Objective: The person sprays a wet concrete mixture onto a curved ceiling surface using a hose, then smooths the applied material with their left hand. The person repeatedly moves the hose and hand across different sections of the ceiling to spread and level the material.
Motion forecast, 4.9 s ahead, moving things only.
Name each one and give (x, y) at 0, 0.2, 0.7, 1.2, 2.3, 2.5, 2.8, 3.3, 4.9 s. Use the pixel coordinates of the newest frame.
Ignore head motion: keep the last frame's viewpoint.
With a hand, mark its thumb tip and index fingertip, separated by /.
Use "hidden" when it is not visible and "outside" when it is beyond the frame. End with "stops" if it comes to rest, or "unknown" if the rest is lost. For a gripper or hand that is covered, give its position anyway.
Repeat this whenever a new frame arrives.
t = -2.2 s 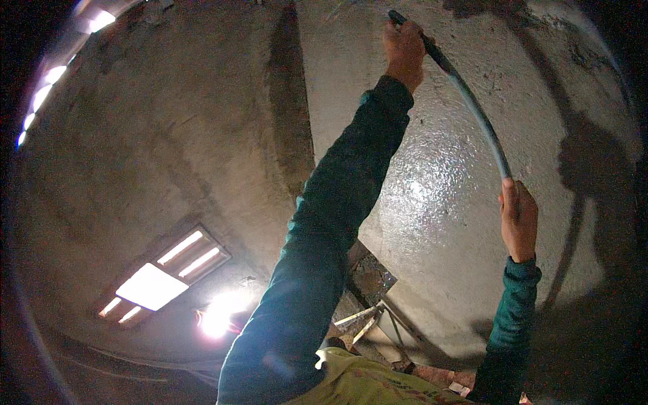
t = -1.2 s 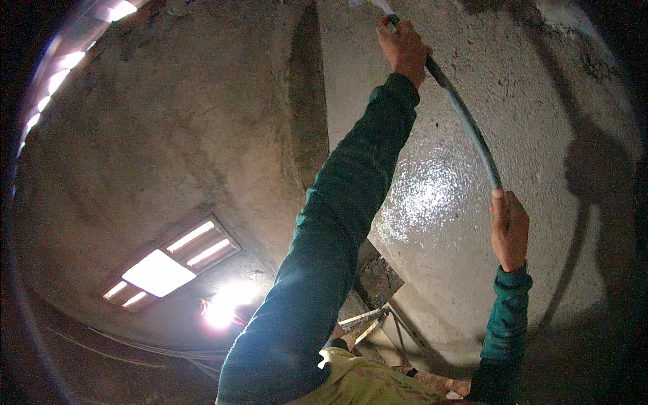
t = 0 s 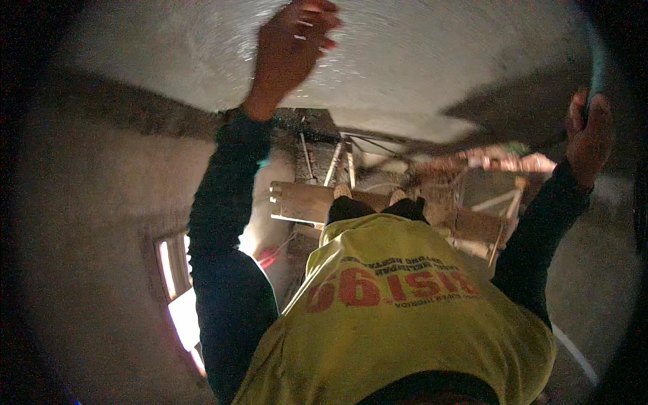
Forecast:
green rubber hose: (597, 63) (630, 158) (632, 240) (624, 255) (620, 230) (627, 224) (627, 234) (633, 235) (602, 137)
left hand: (328, 17)/(335, 13) outside outside (524, 10)/outside (504, 5)/outside (511, 10)/outside (508, 11)/outside (512, 2)/outside unknown
right hand: (584, 90)/(588, 91) (626, 176)/(613, 164) (619, 240)/(615, 233) (612, 251)/(612, 247) (611, 233)/(602, 224) (606, 233)/(596, 226) (597, 233)/(590, 234) (616, 250)/(605, 231) (594, 184)/(588, 183)

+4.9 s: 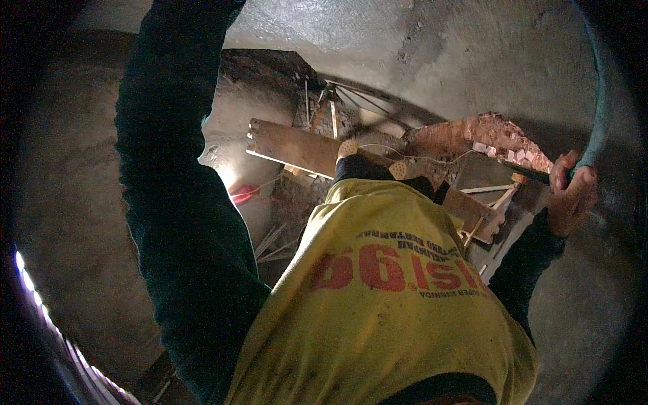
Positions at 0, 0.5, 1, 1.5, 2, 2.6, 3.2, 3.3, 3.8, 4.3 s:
green rubber hose: (601, 101) (590, 85) outside hidden hidden hidden hidden hidden hidden hidden
right hand: (580, 167)/(573, 168) (550, 138)/(557, 150) (453, 17)/(458, 21) outside outside outside unknown

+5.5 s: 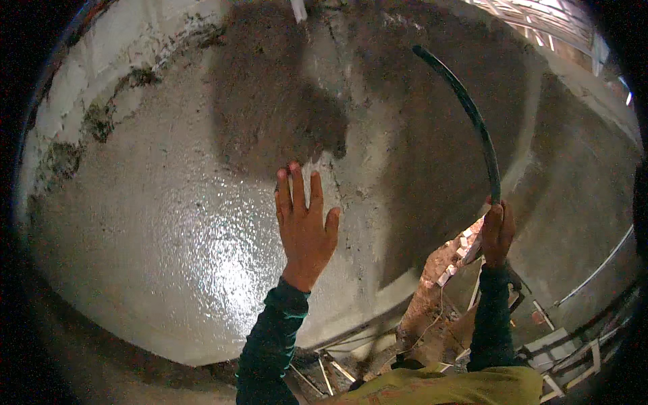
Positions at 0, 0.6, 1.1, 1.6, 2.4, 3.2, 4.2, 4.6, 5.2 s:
green rubber hose: (483, 137) (532, 128) (551, 113) (560, 101) (558, 139) (556, 166) (535, 193) (503, 204) (460, 223)
left hand: (338, 205)/(319, 171) (356, 196)/(339, 168) (437, 164)/(432, 135) (426, 161)/(415, 134) (431, 160)/(426, 130) (428, 163)/(429, 129) (423, 146)/(413, 124) (390, 148)/(379, 140) (322, 204)/(320, 209)
right hand: (494, 209)/(492, 202) (535, 172)/(527, 173) (554, 137)/(549, 139) (561, 116)/(559, 121) (561, 156)/(554, 158) (559, 182)/(551, 182) (542, 209)/(529, 207) (517, 219)/(505, 219) (484, 235)/(477, 226)

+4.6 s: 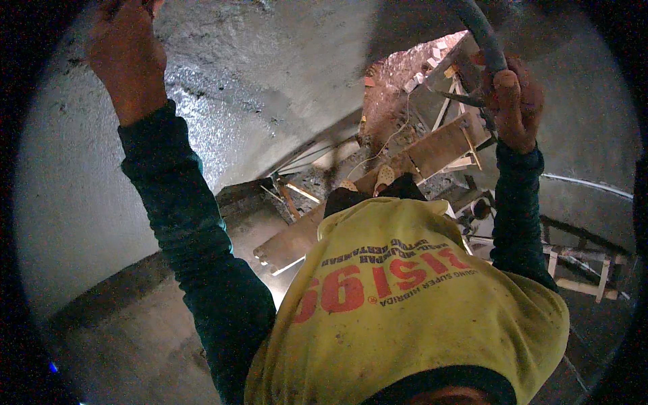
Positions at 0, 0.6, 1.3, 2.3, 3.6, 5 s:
green rubber hose: (481, 30) (381, 40) (345, 48) (441, 53) (487, 57) (403, 79)
left hand: outside (129, 84)/(142, 80) (141, 147)/(134, 139) (173, 131)/(146, 136) (239, 64)/(195, 60) (240, 65)/(195, 69)
right hand: (508, 71)/(482, 56) (429, 72)/(421, 51) (408, 79)/(393, 69) (470, 103)/(456, 103) (513, 96)/(500, 97) (453, 108)/(450, 104)

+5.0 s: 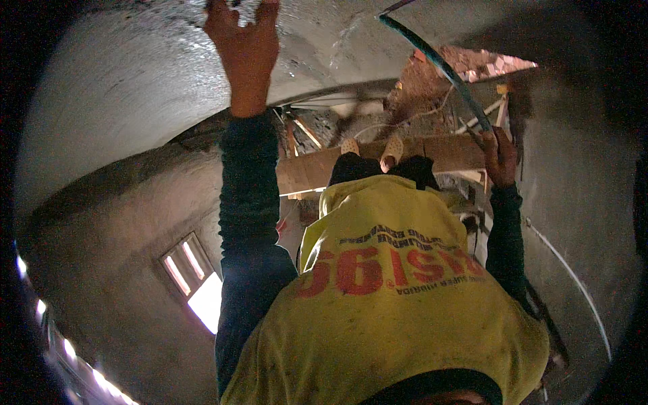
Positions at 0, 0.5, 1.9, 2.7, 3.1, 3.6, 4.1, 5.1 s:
green rubber hose: (454, 78) outside hidden hidden hidden hidden (38, 152) (51, 122)
left hand: outside outside/(184, 14) (133, 36)/(92, 71) (120, 75)/(96, 76) (102, 100)/(85, 113) (34, 189)/(34, 167) unknown
right hand: (489, 135)/(487, 129) (535, 70)/(514, 61) unknown

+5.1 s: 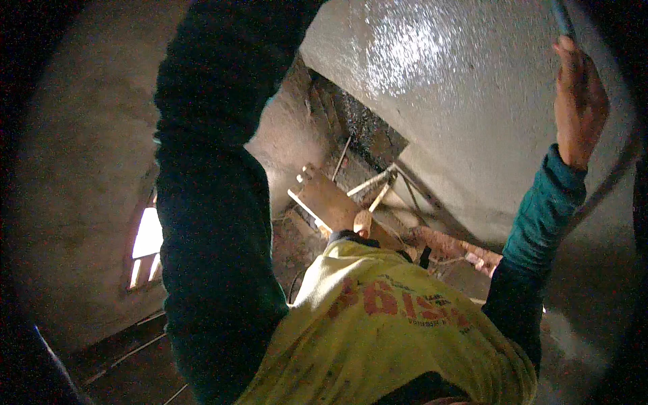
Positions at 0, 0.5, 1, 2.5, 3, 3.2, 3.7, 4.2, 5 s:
green rubber hose: (561, 18) (609, 166) (613, 221) (555, 310) (555, 320) (552, 323) (548, 329) hidden hidden
right hand: (564, 65)/(561, 40) (587, 192)/(598, 178) (594, 241)/(605, 228) (610, 306)/(603, 293) (604, 317)/(600, 312) unknown

